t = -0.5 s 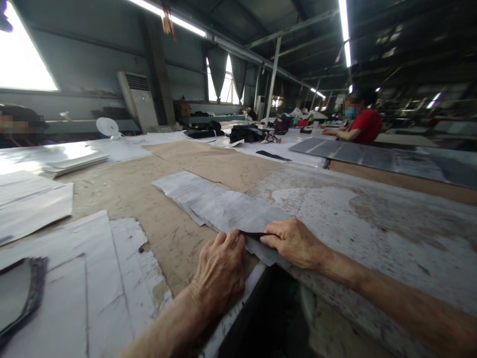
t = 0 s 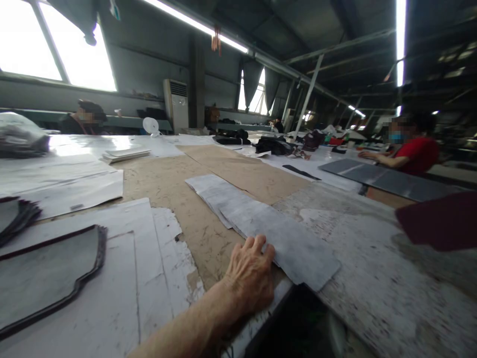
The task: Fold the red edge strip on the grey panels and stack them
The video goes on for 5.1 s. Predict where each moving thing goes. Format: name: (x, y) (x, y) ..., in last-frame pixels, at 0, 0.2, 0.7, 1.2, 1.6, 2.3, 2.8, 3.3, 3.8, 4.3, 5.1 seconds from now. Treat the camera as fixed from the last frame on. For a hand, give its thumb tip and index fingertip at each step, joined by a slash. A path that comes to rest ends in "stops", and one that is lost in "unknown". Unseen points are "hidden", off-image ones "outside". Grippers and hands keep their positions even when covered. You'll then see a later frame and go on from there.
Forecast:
grey panel with red backing: (255, 264) (230, 278) (113, 343) outside outside outside outside outside outside outside outside
left hand: (267, 272)/(272, 257) (268, 275)/(273, 246) (127, 316)/(122, 323) outside outside/(61, 329) outside/(38, 357) outside outside outside outside outside

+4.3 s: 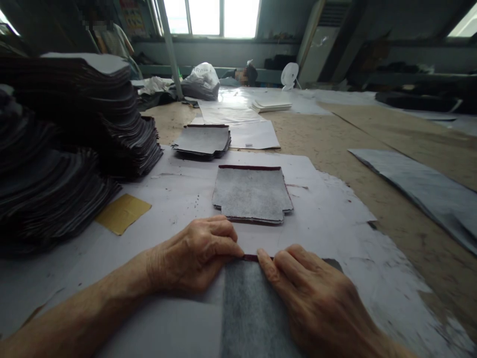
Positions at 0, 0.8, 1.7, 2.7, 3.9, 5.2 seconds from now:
grey panel with red backing: (272, 313) (281, 321) (280, 322) outside outside (389, 322)
left hand: (231, 253)/(247, 263) (249, 291)/(269, 284) (245, 308)/(266, 292) (364, 305)/(382, 307) (370, 329)/(405, 340) (284, 246)/(271, 261)
right hand: (282, 273)/(258, 255) (294, 279)/(271, 263) (289, 266)/(249, 239) outside/(401, 339) outside/(400, 328) (393, 252)/(382, 276)

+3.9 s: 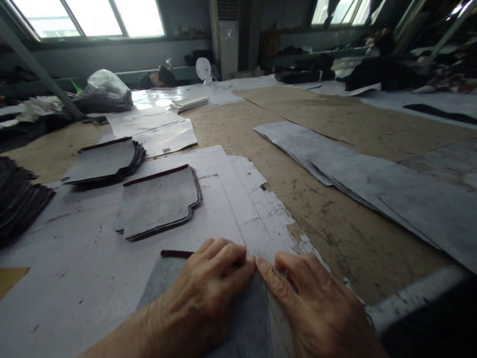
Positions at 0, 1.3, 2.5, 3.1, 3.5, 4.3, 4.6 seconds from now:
grey panel with red backing: (216, 318) (220, 248) (159, 210) (174, 195) stops
grey panel with red backing: (443, 219) (443, 219) (443, 219) (443, 219) outside hidden hidden
left hand: (236, 277)/(262, 270) (143, 248)/(146, 266) unknown
right hand: (297, 291)/(261, 262) (213, 215)/(220, 235) (187, 166)/(193, 160) (412, 224)/(403, 215) (467, 239)/(452, 249) unknown

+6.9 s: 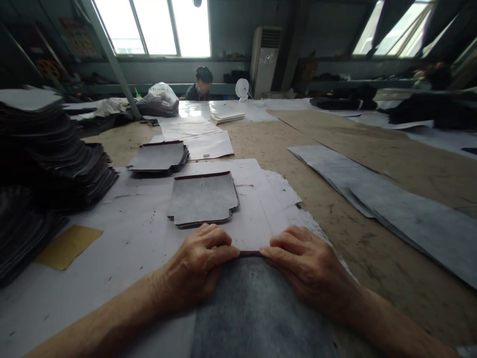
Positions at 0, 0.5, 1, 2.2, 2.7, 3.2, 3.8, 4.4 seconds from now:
grey panel with red backing: (255, 308) (252, 305) (249, 303) (235, 295) (231, 289) (231, 290) (235, 297) (258, 291)
left hand: (225, 251)/(245, 256) (224, 253)/(243, 257) (227, 258)/(244, 261) (205, 256)/(226, 256) (187, 245)/(205, 254) (186, 259)/(193, 272) (192, 256)/(199, 268) (213, 236)/(217, 212)
right hand: (275, 254)/(261, 255) (274, 263)/(258, 257) (267, 260)/(251, 253) (236, 262)/(226, 263) (238, 259)/(213, 254) (241, 261)/(210, 250) (263, 260)/(240, 255) (337, 288)/(309, 267)

